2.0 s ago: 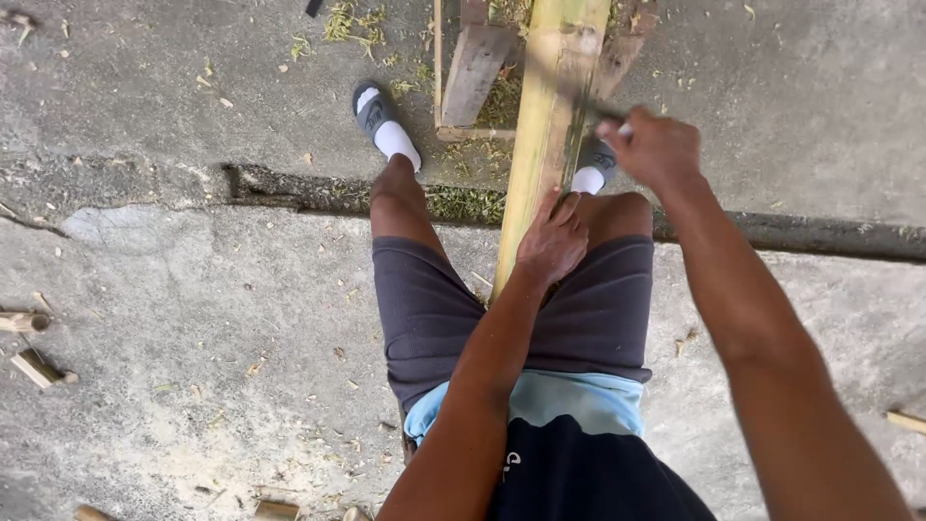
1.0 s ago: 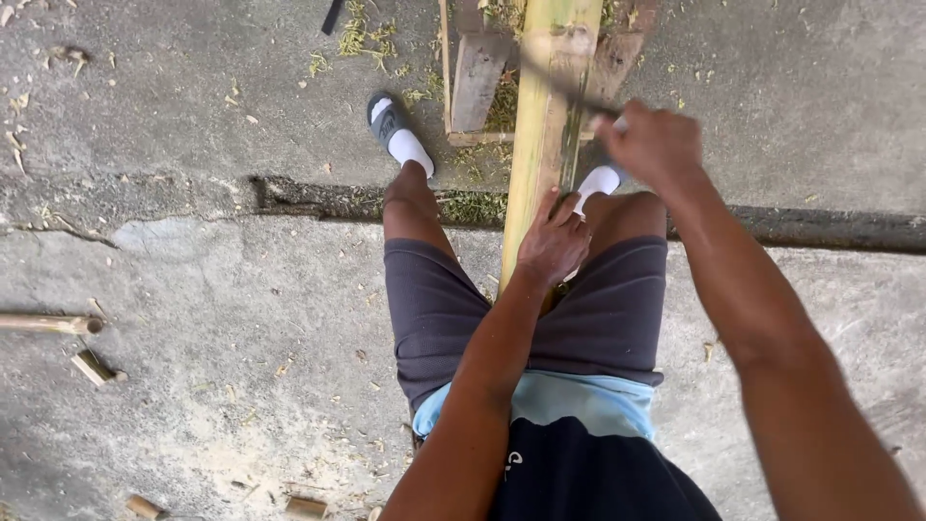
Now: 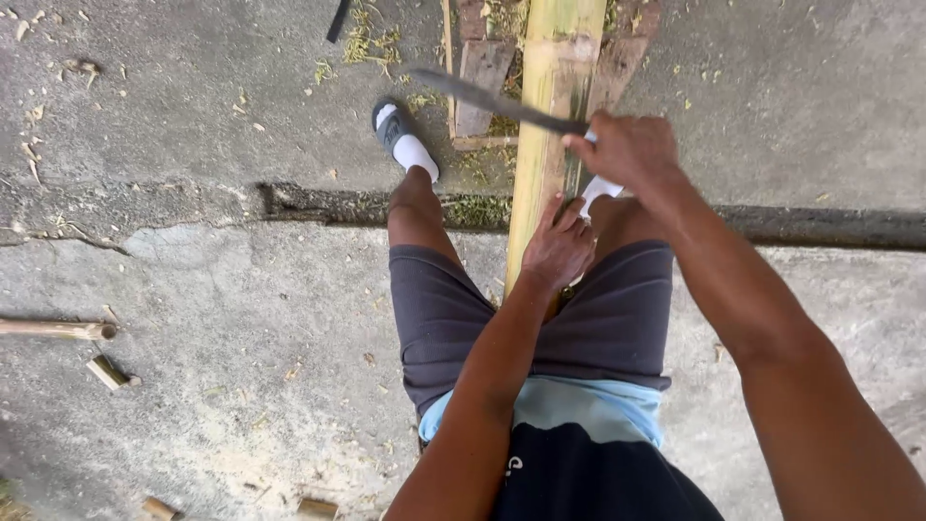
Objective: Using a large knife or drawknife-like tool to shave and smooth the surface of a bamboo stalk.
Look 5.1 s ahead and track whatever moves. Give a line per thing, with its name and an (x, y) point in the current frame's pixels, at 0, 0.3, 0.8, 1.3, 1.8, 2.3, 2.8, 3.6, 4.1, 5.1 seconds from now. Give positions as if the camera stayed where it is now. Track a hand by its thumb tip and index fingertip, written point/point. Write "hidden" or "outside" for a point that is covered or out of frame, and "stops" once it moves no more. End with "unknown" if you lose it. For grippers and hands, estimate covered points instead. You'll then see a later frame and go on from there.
machete with a long dark blade: (514, 111) (557, 94) (517, 102) (507, 132) (551, 117) (565, 58) (511, 122) (577, 25) outside (578, 17)
thick yellow-green bamboo stalk: (551, 127) (547, 126) (551, 128) (551, 127) (546, 135) (547, 130) (547, 129) (554, 101) (546, 115) (545, 113)
left hand: (592, 238)/(580, 227) (591, 241)/(580, 229) (591, 239)/(579, 231) (591, 239)/(576, 229) (589, 243)/(577, 232) (590, 243)/(578, 234) (591, 241)/(580, 230) (594, 239)/(584, 223) (604, 213)/(570, 209) (595, 213)/(575, 216)
right hand: (574, 117)/(607, 126) (584, 128)/(617, 129) (573, 122)/(603, 133) (572, 135)/(605, 141) (592, 121)/(626, 132) (589, 117)/(617, 126) (584, 125)/(619, 133) (627, 75)/(659, 78) (654, 25)/(662, 50) (612, 71)/(617, 90)

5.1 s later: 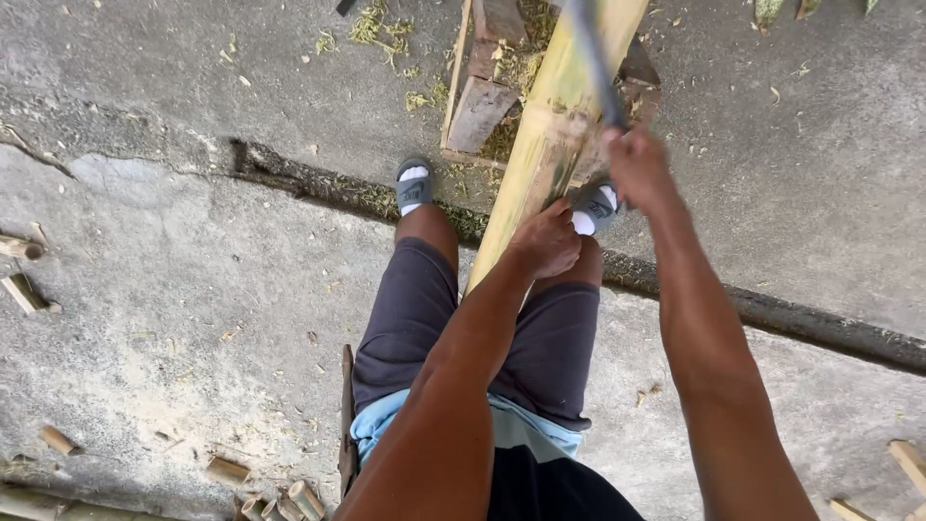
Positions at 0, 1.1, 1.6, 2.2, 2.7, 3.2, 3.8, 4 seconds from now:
machete with a long dark blade: (598, 69) (582, 70) (521, 106) (539, 90) (627, 47) (580, 66) (589, 66) (536, 91)
right hand: (617, 129)/(617, 147) (597, 137)/(602, 156) (595, 144)/(602, 160) (604, 139)/(612, 158) (611, 125)/(625, 141) (607, 136)/(625, 160) (597, 136)/(615, 150) (605, 130)/(621, 145)

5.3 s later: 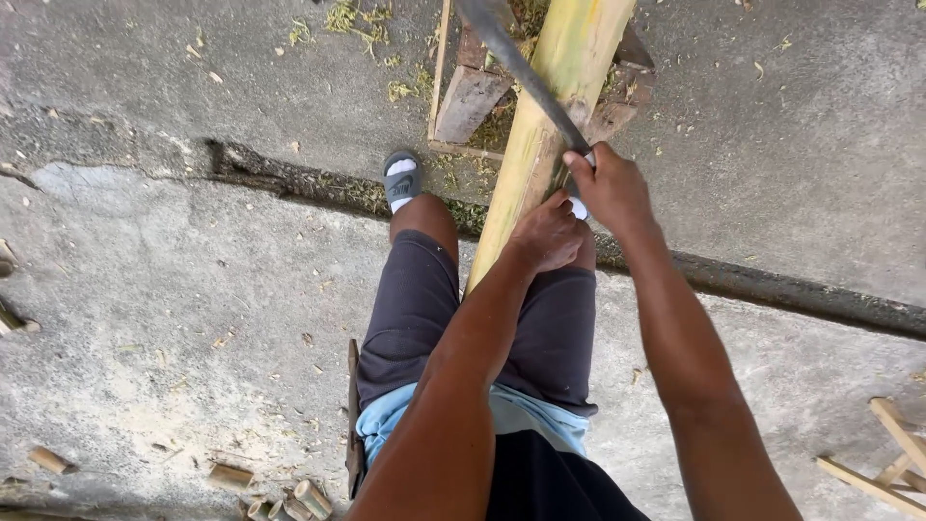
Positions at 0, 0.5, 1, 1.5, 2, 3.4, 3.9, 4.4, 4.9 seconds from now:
machete with a long dark blade: (532, 84) (627, 57) (566, 70) (539, 90) (649, 45) (529, 94) (631, 58) (616, 53) (538, 90)
right hand: (578, 143)/(597, 159) (603, 121)/(614, 142) (596, 143)/(617, 155) (620, 133)/(642, 147) (627, 133)/(645, 142) (594, 145)/(614, 152) (614, 124)/(630, 136) (629, 108)/(658, 119) (611, 127)/(638, 139)

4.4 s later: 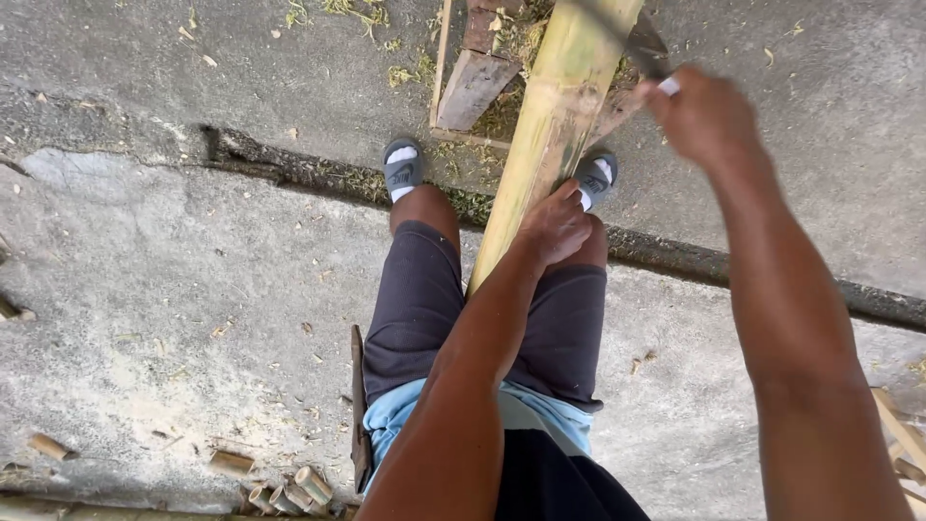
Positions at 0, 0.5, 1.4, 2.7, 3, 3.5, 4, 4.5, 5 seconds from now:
machete with a long dark blade: (622, 38) (542, 77) (526, 100) (571, 138) (573, 144) (574, 120) (568, 126) (524, 128) (548, 105)
thick yellow-green bamboo stalk: (551, 133) (546, 137) (547, 141) (562, 150) (562, 150) (562, 150) (562, 150) (562, 142) (558, 149)
left hand: (576, 231)/(562, 233) (574, 230)/(560, 230) (573, 230)/(557, 225) (504, 88)/(486, 116) (514, 93)/(495, 106) (503, 74)/(486, 84) (509, 70)/(484, 86) (555, 231)/(500, 189) (566, 229)/(498, 186)
right hand: (635, 94)/(665, 106) (616, 114)/(644, 127) (580, 161)/(610, 158) (641, 150)/(666, 157) (640, 149)/(670, 169) (637, 155)/(657, 149) (627, 158)/(649, 161) (575, 189)/(607, 189) (586, 180)/(610, 180)

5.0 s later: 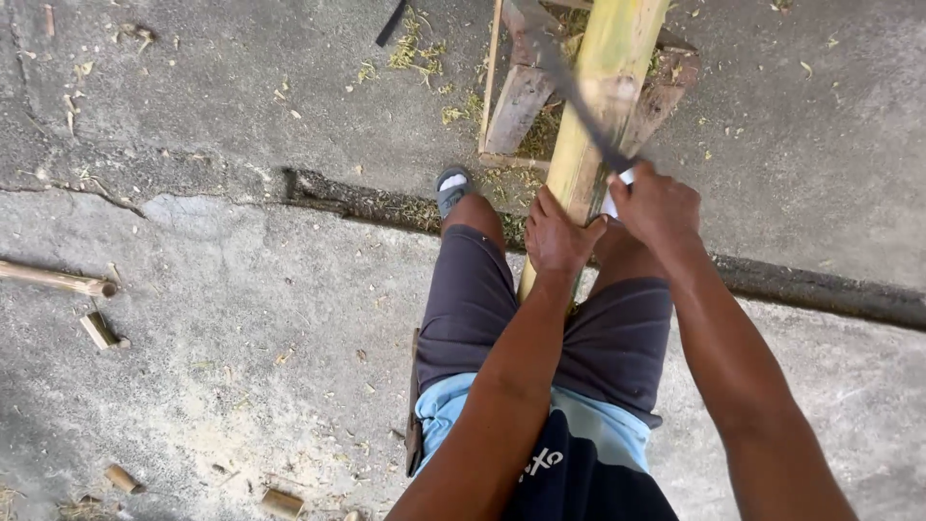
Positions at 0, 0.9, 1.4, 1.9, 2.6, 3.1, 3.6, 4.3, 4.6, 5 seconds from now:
machete with a long dark blade: (579, 104) (609, 93) (599, 90) (600, 94) (587, 121) (591, 109) (582, 125) (578, 126) (598, 114) (601, 115)
right hand: (619, 170)/(644, 171) (616, 169)/(640, 175) (617, 161)/(639, 167) (612, 163)/(635, 171) (629, 173)/(660, 185) (631, 172)/(662, 186) (622, 177)/(652, 190) stops

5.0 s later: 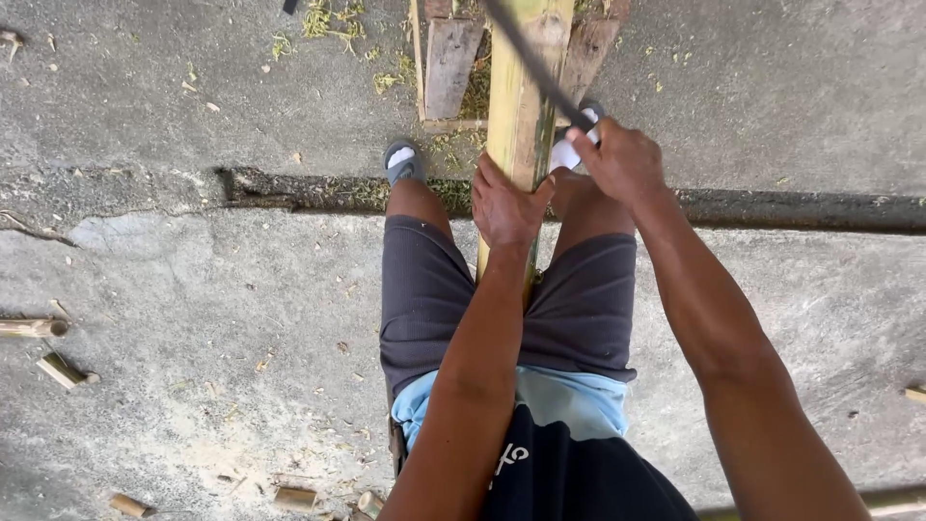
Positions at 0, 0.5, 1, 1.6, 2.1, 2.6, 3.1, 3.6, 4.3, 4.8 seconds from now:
machete with a long dark blade: (537, 69) (559, 53) (521, 65) (503, 94) (533, 80) (595, 51) (566, 54) (512, 89) (517, 48) (528, 50)
thick yellow-green bamboo stalk: (522, 104) (522, 101) (522, 105) (525, 108) (525, 108) (524, 111) (524, 124) (529, 106) (524, 97) (523, 99)
left hand: (551, 180)/(474, 152) (549, 179)/(474, 153) (550, 181)/(475, 154) (552, 184)/(478, 156) (552, 185)/(477, 157) (551, 200)/(477, 168) (540, 223)/(493, 181) (555, 172)/(481, 139) stops
right hand: (575, 132)/(604, 141) (572, 119)/(602, 131) (559, 131)/(595, 139) (567, 132)/(604, 139) (574, 129)/(608, 141) (594, 114)/(623, 127) (588, 138)/(612, 135) (594, 118)/(615, 110) (586, 105)/(602, 96) (594, 108)/(599, 97)

